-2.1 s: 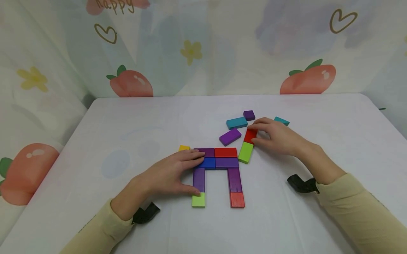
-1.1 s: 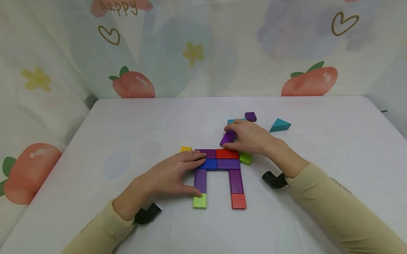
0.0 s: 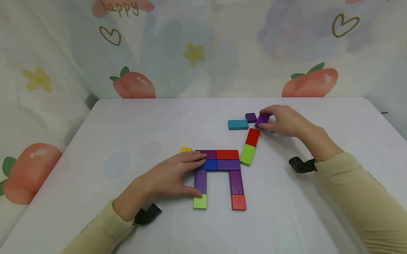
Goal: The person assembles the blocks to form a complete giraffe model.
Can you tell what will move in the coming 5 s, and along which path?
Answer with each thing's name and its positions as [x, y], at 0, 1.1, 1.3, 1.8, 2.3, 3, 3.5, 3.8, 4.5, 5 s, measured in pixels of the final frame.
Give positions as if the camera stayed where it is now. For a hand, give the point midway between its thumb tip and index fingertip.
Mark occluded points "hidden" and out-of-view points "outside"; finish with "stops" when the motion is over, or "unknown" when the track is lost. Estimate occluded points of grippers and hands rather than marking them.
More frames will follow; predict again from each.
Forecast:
teal rectangular block: [238, 125] [238, 125] [238, 125] [238, 125] [238, 125] [232, 125] [249, 108] [255, 105] [259, 110] [260, 110]
right hand: [266, 121] [262, 121] [262, 121] [262, 120] [250, 123] [237, 124] [253, 110] [260, 106] [265, 109] [265, 109]

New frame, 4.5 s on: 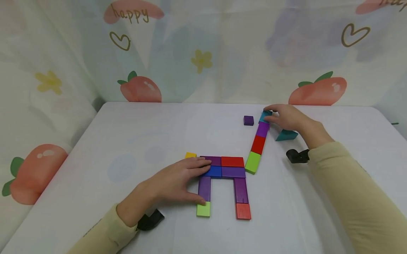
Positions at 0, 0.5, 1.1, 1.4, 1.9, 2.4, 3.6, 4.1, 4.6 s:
small dark purple square block: [249, 121] [249, 121] [249, 121] [249, 121] [248, 120] [262, 105] [268, 107] stops
right hand: [271, 115] [271, 115] [269, 114] [260, 115] [255, 118] [270, 106] [277, 107] [282, 106] [289, 114]

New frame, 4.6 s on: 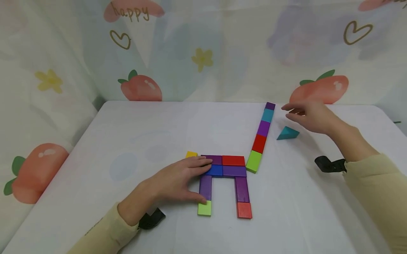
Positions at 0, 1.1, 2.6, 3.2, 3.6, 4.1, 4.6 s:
teal triangular block: [287, 133] [286, 122] [283, 111] stops
yellow triangular block: [191, 154] [191, 154] [191, 154] [190, 162] [189, 161] [188, 160] hidden
right hand: [291, 113] [293, 120] [293, 104] [266, 132] [248, 165] [243, 178] unknown

